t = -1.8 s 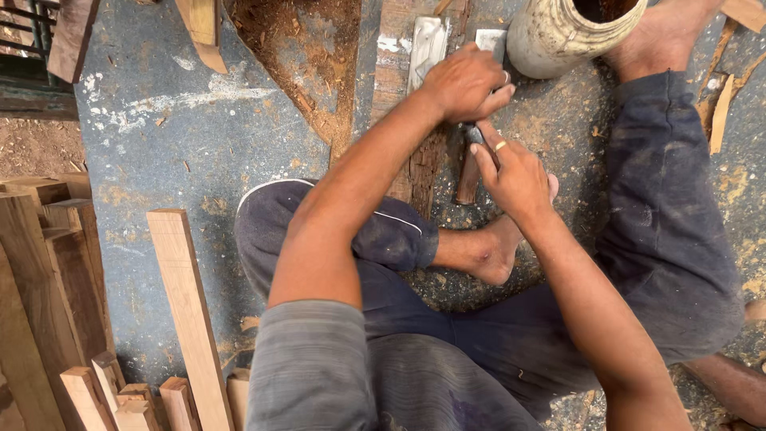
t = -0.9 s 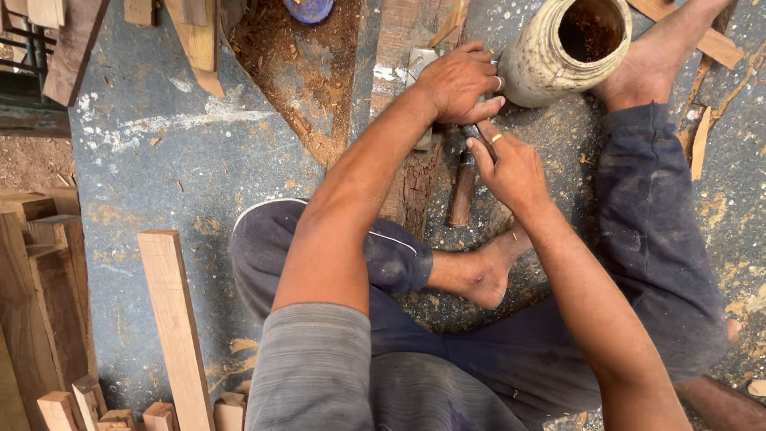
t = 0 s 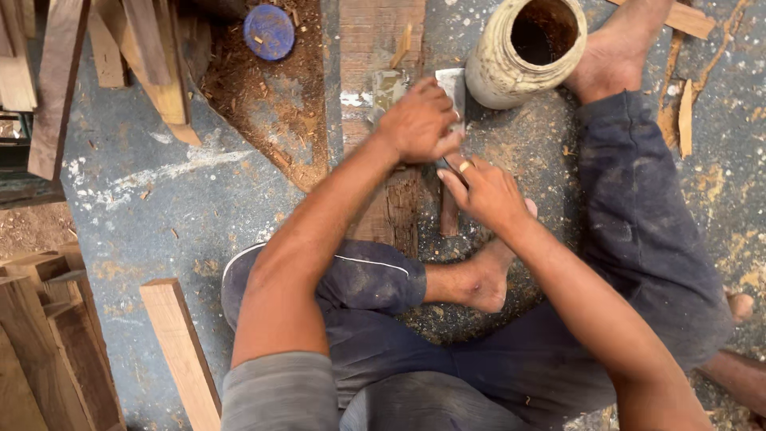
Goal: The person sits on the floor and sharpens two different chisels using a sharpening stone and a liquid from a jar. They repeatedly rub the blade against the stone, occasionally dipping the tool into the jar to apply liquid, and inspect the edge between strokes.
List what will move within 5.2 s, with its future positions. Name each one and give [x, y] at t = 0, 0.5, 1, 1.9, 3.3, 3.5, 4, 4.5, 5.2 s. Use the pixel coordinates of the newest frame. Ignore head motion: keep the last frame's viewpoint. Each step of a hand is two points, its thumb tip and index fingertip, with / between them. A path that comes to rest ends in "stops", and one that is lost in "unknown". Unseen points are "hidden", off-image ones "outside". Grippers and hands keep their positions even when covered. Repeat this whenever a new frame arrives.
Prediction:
wood-handled chisel with dark metal collar: [439, 159] [450, 167] [457, 172] [449, 190] [450, 131] [460, 182] [460, 184] [451, 180] [433, 124]
left hand: [461, 137]/[452, 125] [476, 144]/[467, 124] [486, 146]/[472, 134] [469, 166]/[446, 165] [485, 85]/[463, 94] [491, 150]/[468, 149] [488, 144]/[463, 142] [476, 154]/[473, 137] [464, 107]/[475, 81]
right hand: [445, 178]/[452, 161] [454, 185]/[463, 168] [459, 189]/[463, 166] [453, 207]/[455, 179] [452, 151]/[456, 120] [466, 199]/[468, 170] [461, 193]/[463, 164] [449, 187]/[457, 170] [435, 141]/[444, 129]

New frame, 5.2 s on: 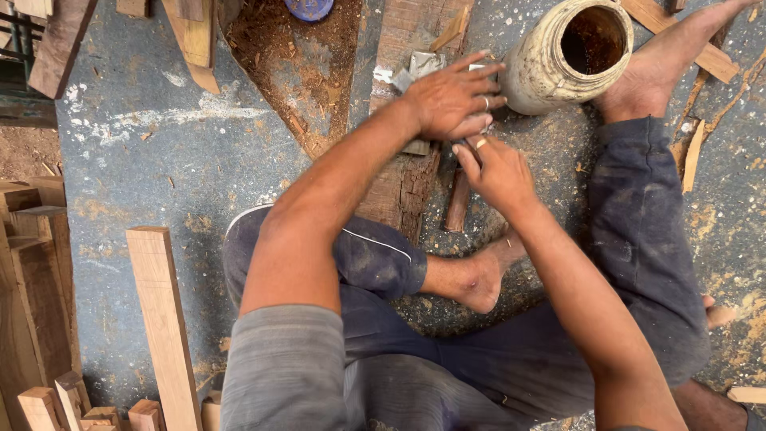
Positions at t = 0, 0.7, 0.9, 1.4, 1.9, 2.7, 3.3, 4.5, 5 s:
wood-handled chisel with dark metal collar: [457, 139] [469, 127] [476, 190] [483, 215] [495, 219] [548, 218] [524, 249] [521, 121] [526, 125]
left hand: [489, 128]/[501, 106] [494, 110]/[490, 93] [504, 171]/[489, 158] [509, 199]/[489, 191] [529, 209]/[508, 199] [289, 248]/[268, 222] [277, 242]/[226, 216] [520, 128]/[526, 98] [521, 119]/[514, 110]
right hand: [458, 156]/[467, 145] [469, 143]/[479, 132] [473, 192]/[482, 178] [486, 232]/[492, 212] [498, 236]/[504, 212] [543, 245]/[556, 208] [509, 300]/[507, 243] [546, 141]/[544, 107] [556, 140]/[558, 105]

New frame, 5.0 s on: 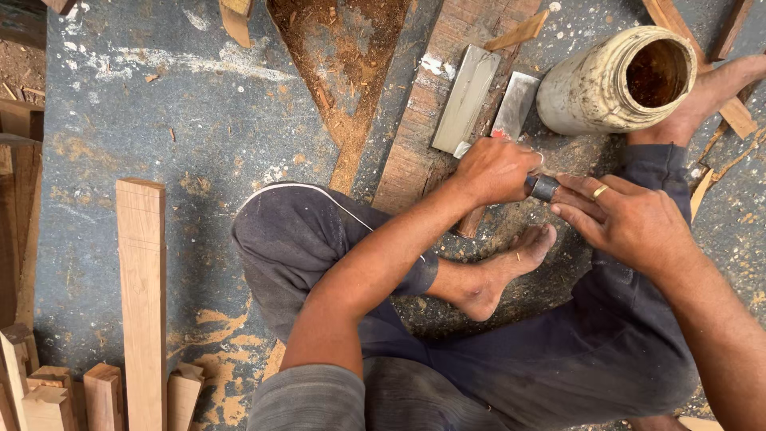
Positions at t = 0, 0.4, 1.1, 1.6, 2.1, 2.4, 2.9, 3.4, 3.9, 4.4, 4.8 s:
wood-handled chisel with dark metal collar: [536, 184] [534, 160] [532, 125] [543, 123] [555, 114] [545, 167] [541, 164] [524, 154] [540, 142] [557, 134] [554, 168]
left hand: [531, 175]/[525, 164] [527, 155]/[527, 149] [539, 127]/[519, 110] [546, 128]/[529, 114] [556, 126]/[540, 111] [544, 173]/[530, 154] [546, 180]/[529, 147] [534, 167]/[517, 135] [552, 158]/[526, 130] [567, 152]/[545, 118] [565, 182]/[540, 150]
right hand: [566, 211]/[574, 176] [555, 190]/[567, 156] [552, 147]/[564, 110] [561, 149]/[579, 114] [566, 145]/[586, 112] [572, 194]/[585, 163] [560, 188]/[575, 154] [546, 179]/[559, 144] [568, 167]/[578, 130] [575, 159]/[593, 128] [577, 191]/[588, 153]

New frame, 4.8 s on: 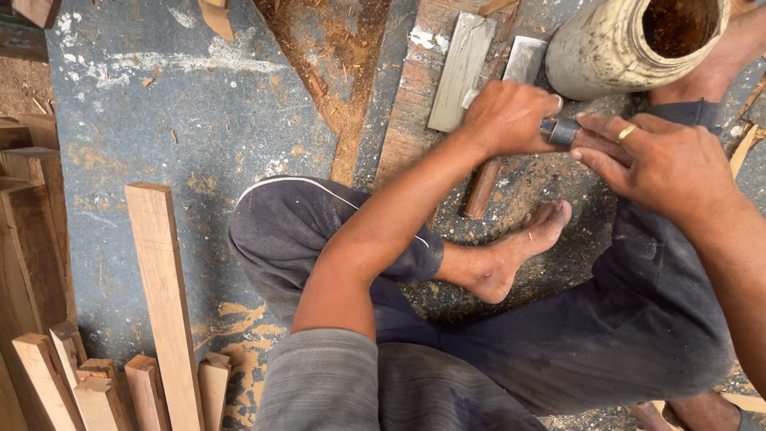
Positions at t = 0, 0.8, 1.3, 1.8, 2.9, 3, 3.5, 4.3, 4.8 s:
wood-handled chisel with dark metal collar: [557, 131] [529, 133] [524, 174] [513, 192] [522, 193] [527, 182] [528, 150] [522, 127] [524, 108]
left hand: [572, 145]/[544, 111] [544, 153]/[516, 123] [536, 196]/[509, 164] [507, 214]/[518, 184] [563, 147]/[536, 148] [563, 135]/[537, 137] [556, 113]/[529, 111] [563, 100]/[549, 85] [564, 89]/[567, 68]
right hand: [580, 155]/[592, 111] [552, 165]/[564, 126] [546, 215]/[558, 177] [548, 201]/[526, 212] [532, 213]/[541, 180] [538, 204]/[547, 170] [539, 176]/[551, 142] [532, 152]/[544, 119] [531, 138]/[542, 105]

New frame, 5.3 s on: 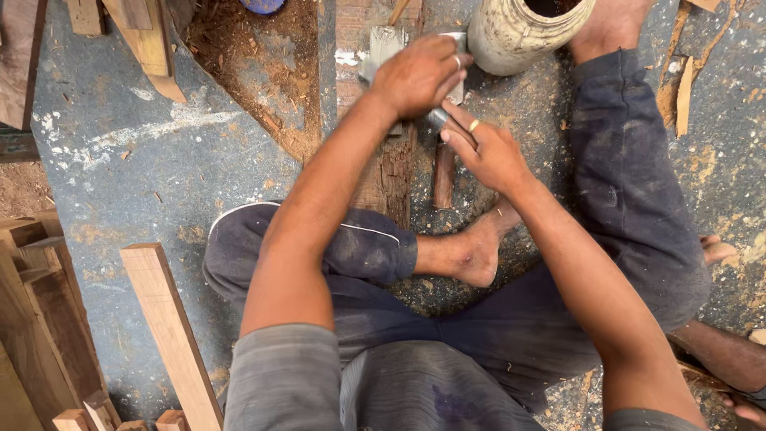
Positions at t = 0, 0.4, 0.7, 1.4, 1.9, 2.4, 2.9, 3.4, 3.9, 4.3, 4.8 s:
wood-handled chisel with dark metal collar: [434, 116] [451, 116] [461, 159] [459, 130] [434, 170] [438, 157] [423, 174] [463, 242] [532, 252] [577, 227] [554, 230]
stained white open jar: [528, 30] [528, 30] [528, 30] [528, 30] [528, 30] [528, 30] [528, 30] [528, 30] [528, 30] [528, 30] [537, 79]
left hand: [463, 80]/[469, 62] [482, 75]/[466, 79] [477, 128]/[457, 133] [483, 95]/[469, 97] [454, 132]/[435, 131] [468, 120]/[443, 126] [454, 132]/[434, 131] [361, 254]/[347, 218] [239, 271]/[211, 235] [504, 86]/outside [518, 149]/[561, 82]
right hand: [447, 140]/[449, 108] [466, 144]/[471, 114] [471, 177]/[475, 148] [468, 152]/[476, 121] [545, 66]/[605, 28] outside/[732, 0] [518, 117]/[630, 64] [475, 274]/[475, 242] [526, 300]/[506, 268] [545, 276]/[555, 245] [542, 281]/[564, 246]

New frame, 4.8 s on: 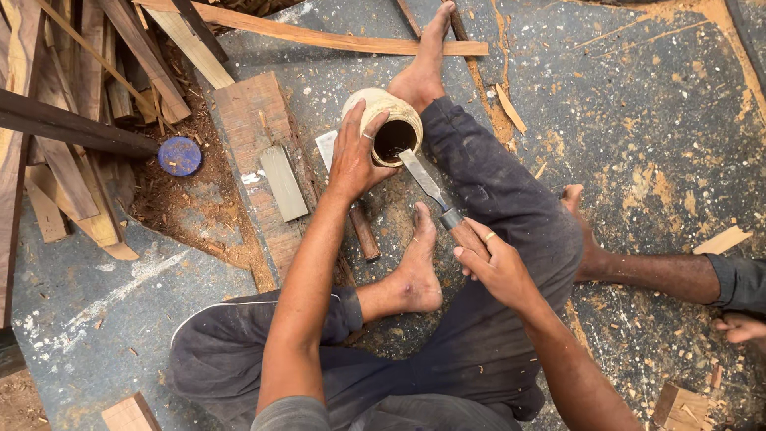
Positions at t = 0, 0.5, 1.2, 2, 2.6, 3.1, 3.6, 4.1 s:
wood-handled chisel with dark metal collar: [446, 212] [423, 176] [426, 181] [441, 187] [429, 202] [343, 232] [361, 203] [329, 252]
stained white open jar: [382, 126] [396, 140] [398, 142] [397, 138] [373, 100] stops
left hand: [397, 174]/[383, 116] [408, 192]/[417, 152] [412, 199]/[426, 161] [416, 187]/[421, 139] [346, 200]/[311, 161] [198, 358]/[189, 346] [196, 371]/[179, 360] [356, 244]/[356, 218]
right hand: [459, 254]/[465, 222] [425, 205]/[434, 175] [427, 209]/[436, 179] [447, 231]/[456, 199] [452, 248]/[452, 206] [391, 271]/[363, 245] [368, 256]/[375, 212] [343, 276]/[350, 274]

